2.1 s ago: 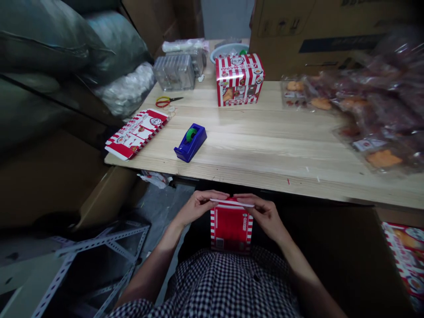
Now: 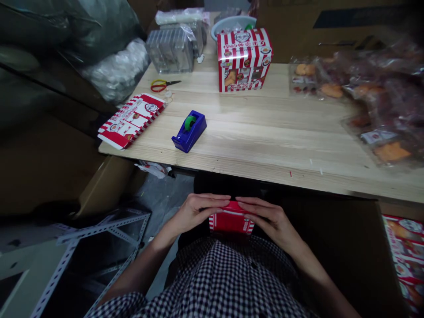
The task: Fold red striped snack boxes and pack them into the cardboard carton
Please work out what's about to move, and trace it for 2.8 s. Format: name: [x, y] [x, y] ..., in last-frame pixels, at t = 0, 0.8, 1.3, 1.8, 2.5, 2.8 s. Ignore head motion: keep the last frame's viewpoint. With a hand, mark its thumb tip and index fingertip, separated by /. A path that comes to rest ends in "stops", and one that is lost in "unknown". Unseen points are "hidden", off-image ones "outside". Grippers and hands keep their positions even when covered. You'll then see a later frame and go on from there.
red striped snack box: [231, 218] [233, 217] [234, 218] [234, 217] [236, 205] [233, 207]
left hand: [219, 210]/[231, 203] [211, 187]/[214, 177] [184, 134]/[182, 140] [177, 143]/[177, 147] [232, 199]/[216, 174] [233, 197]/[209, 175]
right hand: [249, 215]/[238, 204] [244, 203]/[238, 200] [244, 204]/[239, 204] [244, 206]/[240, 205] [243, 206]/[247, 191] [242, 209]/[235, 196]

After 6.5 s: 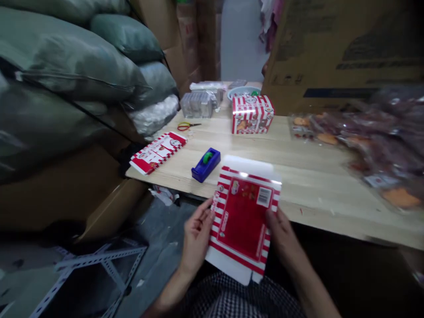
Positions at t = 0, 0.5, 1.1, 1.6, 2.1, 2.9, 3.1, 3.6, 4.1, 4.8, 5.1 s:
red striped snack box: [242, 219] [275, 233] [257, 239] [258, 248] [259, 248] [256, 248] [256, 247] [254, 249] [254, 248] [256, 253] [257, 254]
left hand: [212, 210]/[210, 196] [269, 242]/[261, 219] [245, 213]/[239, 196] [239, 215]/[240, 207] [247, 209]/[247, 205] [243, 208]/[238, 217] [243, 210]/[243, 213] [242, 212]/[245, 219] [243, 211]/[243, 197] [246, 214]/[250, 207] [243, 215]/[249, 210]
right hand: [272, 210]/[262, 203] [289, 223]/[280, 218] [263, 232]/[262, 225] [278, 226]/[278, 210] [279, 210]/[282, 215] [274, 219]/[277, 222] [272, 218]/[276, 223] [272, 219]/[275, 226] [270, 220]/[273, 224] [273, 219]/[268, 211] [277, 221]/[273, 221]

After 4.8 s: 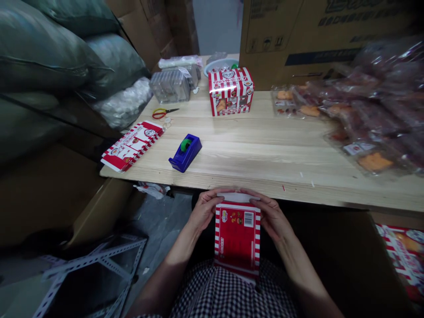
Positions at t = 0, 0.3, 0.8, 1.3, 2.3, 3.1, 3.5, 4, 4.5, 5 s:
left hand: [225, 200]/[229, 192] [223, 201]/[229, 195] [228, 197]/[235, 194] [228, 195]/[233, 196] [231, 201]/[232, 204] [224, 209]/[235, 198] [226, 217]/[234, 202] [219, 210]/[224, 202] [225, 207]/[229, 202] [176, 157]/[174, 160]
right hand: [252, 201]/[248, 194] [256, 203]/[252, 203] [253, 201]/[247, 193] [250, 198]/[244, 196] [249, 202]/[245, 206] [258, 212]/[248, 203] [253, 213]/[243, 206] [254, 211]/[246, 202] [247, 221]/[237, 207] [250, 215]/[243, 210]

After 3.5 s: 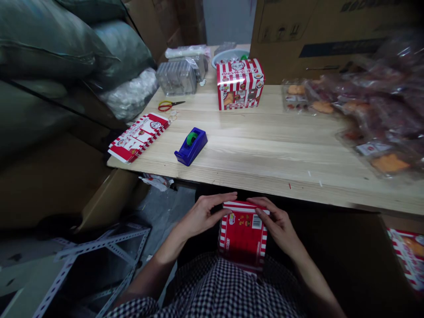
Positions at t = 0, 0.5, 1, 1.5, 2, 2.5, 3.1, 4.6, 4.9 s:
red striped snack box: [243, 235] [242, 227] [242, 234] [243, 236] [244, 232] [248, 216] [229, 201] [229, 167] [236, 164]
plastic-wrapped snack tray: [382, 157] [382, 157] [382, 157] [382, 157] [382, 157] [382, 157] [382, 157] [397, 150] [386, 151]
left hand: [231, 212]/[240, 197] [224, 205]/[230, 197] [230, 202]/[234, 198] [183, 150]/[180, 153] [178, 149]/[180, 152] [184, 168]/[185, 171] [228, 200]/[228, 208] [229, 146]/[227, 138] [233, 153]/[232, 142]
right hand: [259, 209]/[249, 202] [260, 208]/[251, 199] [252, 217]/[242, 203] [255, 211]/[248, 206] [257, 210]/[254, 207] [267, 209]/[266, 204] [242, 217]/[231, 211] [370, 144]/[370, 138] [342, 147]/[350, 144]

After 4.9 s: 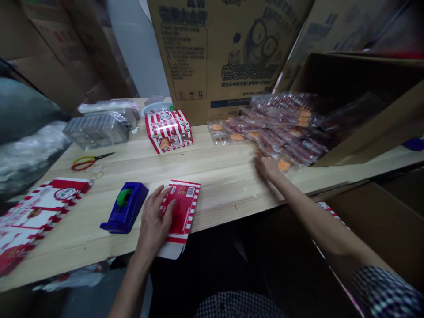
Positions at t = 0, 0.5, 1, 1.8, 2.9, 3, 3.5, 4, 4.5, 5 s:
red striped snack box: [180, 213] [172, 217] [155, 226] [155, 226] [184, 236] [185, 238] [181, 237] [184, 234] [188, 230] [190, 228]
plastic-wrapped snack tray: [274, 163] [252, 159] [194, 201] outside outside [76, 317] [48, 306] [103, 289] [111, 277] [137, 254]
left hand: [174, 202]/[172, 190] [185, 215]/[185, 200] [190, 209]/[190, 202] outside/[28, 317] outside/[84, 290] [82, 308]/[87, 282] [79, 298]/[64, 284] [110, 283]/[113, 257] [120, 277]/[129, 251] [148, 245]/[144, 228]
right hand: [256, 164]/[260, 161] [246, 156]/[246, 157] [208, 226]/[202, 223] [153, 260]/[137, 254] [197, 252]/[168, 226] [197, 253]/[168, 228] [188, 254]/[165, 224] [189, 254]/[165, 222] [192, 250]/[168, 219] [194, 246]/[172, 214]

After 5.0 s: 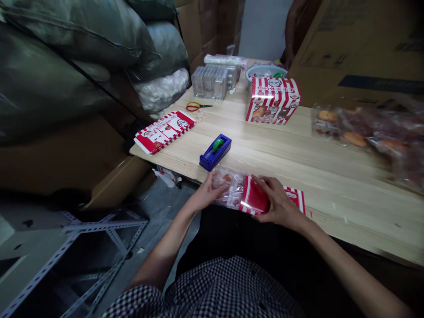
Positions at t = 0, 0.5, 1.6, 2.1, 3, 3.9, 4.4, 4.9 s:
red striped snack box: [270, 198] [265, 204] [276, 252] [265, 251] [264, 251] [263, 252] [260, 268] [268, 265]
plastic-wrapped snack tray: [229, 188] [237, 184] [270, 216] [260, 231] [261, 234] hidden hidden hidden
left hand: [228, 186]/[224, 173] [239, 185]/[243, 176] [254, 225]/[248, 195] [245, 235]/[250, 228] [235, 216]/[242, 219] [241, 225]/[252, 218] [244, 221]/[252, 220] [257, 225]/[260, 221]
right hand: [255, 212]/[253, 176] [247, 212]/[252, 171] [289, 240]/[298, 219] [277, 251]/[268, 240] [285, 240]/[286, 239] [277, 235]/[270, 229] [278, 236]/[269, 230] [278, 231]/[268, 224]

